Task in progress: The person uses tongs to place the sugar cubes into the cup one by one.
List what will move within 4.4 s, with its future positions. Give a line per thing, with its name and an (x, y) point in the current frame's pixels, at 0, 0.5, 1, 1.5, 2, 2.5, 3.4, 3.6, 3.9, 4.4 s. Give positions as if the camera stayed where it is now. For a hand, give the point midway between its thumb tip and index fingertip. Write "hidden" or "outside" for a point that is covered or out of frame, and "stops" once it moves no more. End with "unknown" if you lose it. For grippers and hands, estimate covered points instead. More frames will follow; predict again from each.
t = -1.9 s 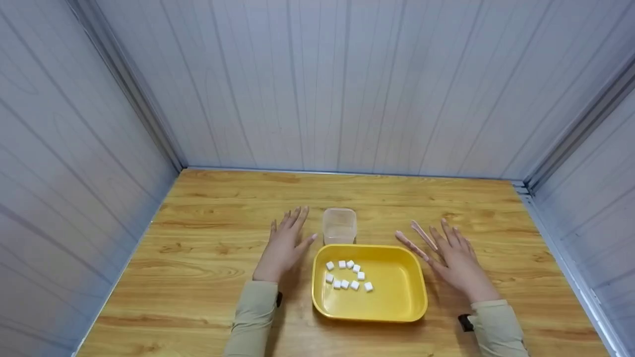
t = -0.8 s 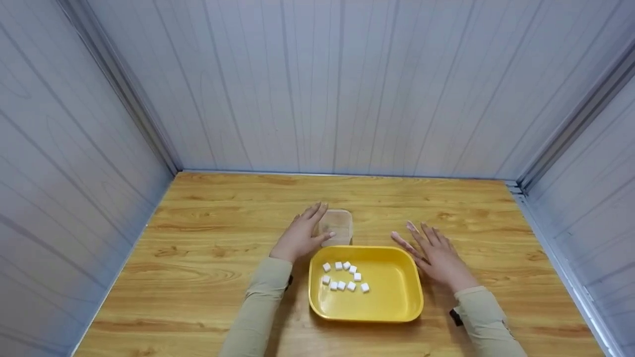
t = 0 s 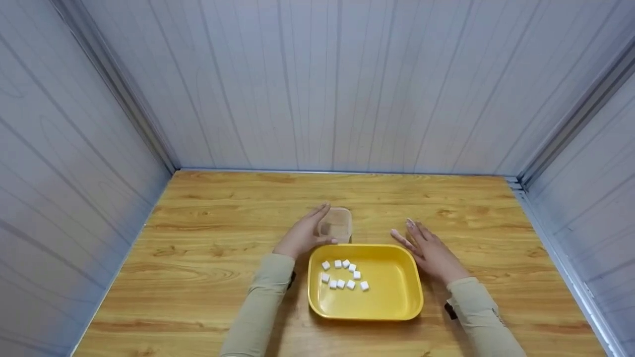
pink-tipped metal tongs: (431, 253) (431, 253) (431, 253) (431, 253) (431, 251) (433, 249) (435, 241) (437, 236) (433, 234) (422, 234)
right hand: (403, 235) (403, 235) (403, 231) (410, 237) (412, 238) (412, 240) (420, 231) (420, 228) (414, 227) (403, 230)

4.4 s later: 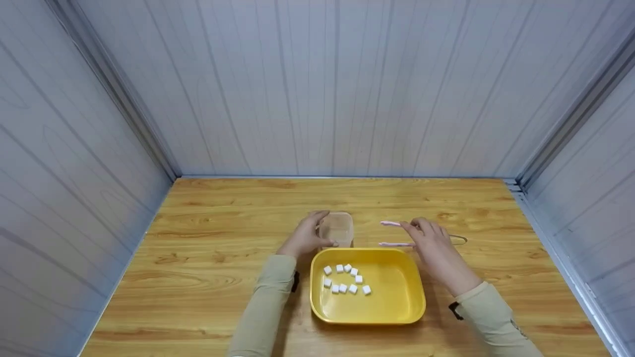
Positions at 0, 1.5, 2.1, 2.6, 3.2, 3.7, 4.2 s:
pink-tipped metal tongs: (423, 237) (397, 271) stops
right hand: (403, 234) (379, 274) (378, 276) (378, 279) (380, 280) stops

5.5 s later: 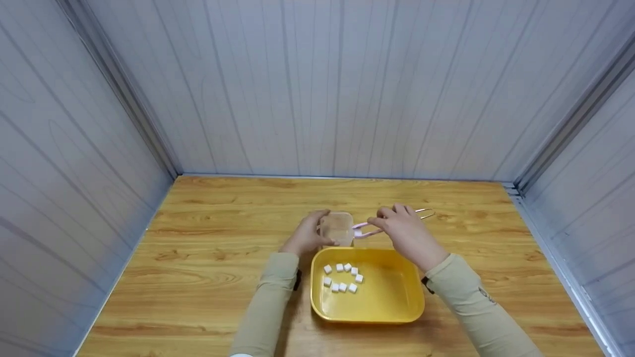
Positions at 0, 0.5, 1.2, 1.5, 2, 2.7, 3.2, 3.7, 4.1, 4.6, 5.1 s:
pink-tipped metal tongs: (394, 222) (386, 220) (382, 223) (381, 224) (382, 224) (383, 224) (387, 226) (386, 234) (386, 241) (388, 251) (389, 258)
white sugar cube: (357, 233) (351, 228) (349, 230) (349, 231) (345, 234) (332, 227) stops
right hand: (376, 224) (367, 220) (365, 224) (364, 225) (364, 224) (368, 224) (371, 225) (370, 232) (370, 240) (373, 251) (372, 259)

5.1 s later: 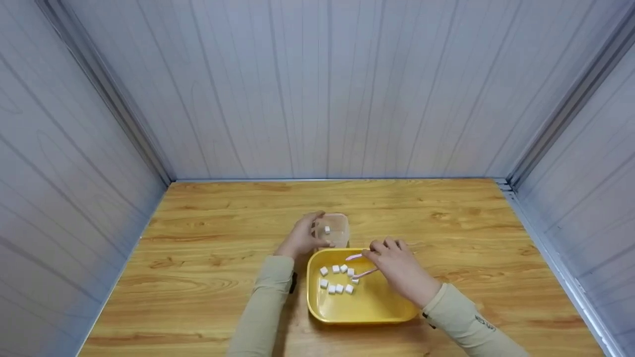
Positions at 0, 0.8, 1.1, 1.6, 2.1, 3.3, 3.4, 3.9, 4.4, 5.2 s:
pink-tipped metal tongs: (384, 258) (382, 266) (381, 269) (380, 272) (378, 273) (380, 274) (380, 274) (381, 273) (383, 273) (388, 262)
white sugar cube: (349, 289) (349, 289) (349, 289) (349, 289) (349, 289) (350, 289) (350, 289) (351, 290) (353, 288) (356, 277)
right hand: (367, 260) (363, 271) (361, 273) (360, 275) (360, 277) (360, 279) (360, 279) (361, 279) (364, 278) (370, 267)

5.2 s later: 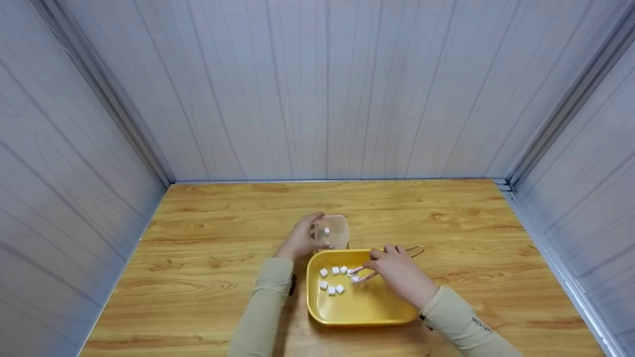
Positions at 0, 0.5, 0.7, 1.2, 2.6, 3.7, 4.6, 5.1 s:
pink-tipped metal tongs: (387, 263) (386, 244) (385, 235) (379, 224) (373, 222) (374, 223) (380, 226) (385, 233)
white sugar cube: (355, 279) (352, 257) (351, 246) (345, 234) (341, 229) (335, 244) stops
right hand: (369, 268) (366, 248) (366, 239) (361, 227) (358, 225) (357, 224) (361, 226) (366, 233)

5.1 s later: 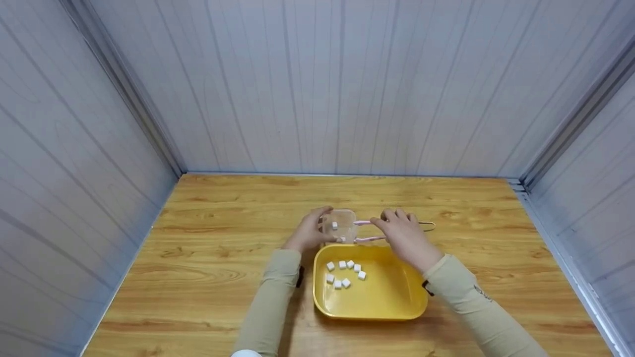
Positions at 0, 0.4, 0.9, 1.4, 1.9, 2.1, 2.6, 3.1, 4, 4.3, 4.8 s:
pink-tipped metal tongs: (394, 229) (395, 235) (397, 244) (399, 253) (398, 261) (398, 264) stops
right hand: (374, 229) (377, 233) (380, 243) (380, 253) (379, 261) (380, 265) (381, 269) stops

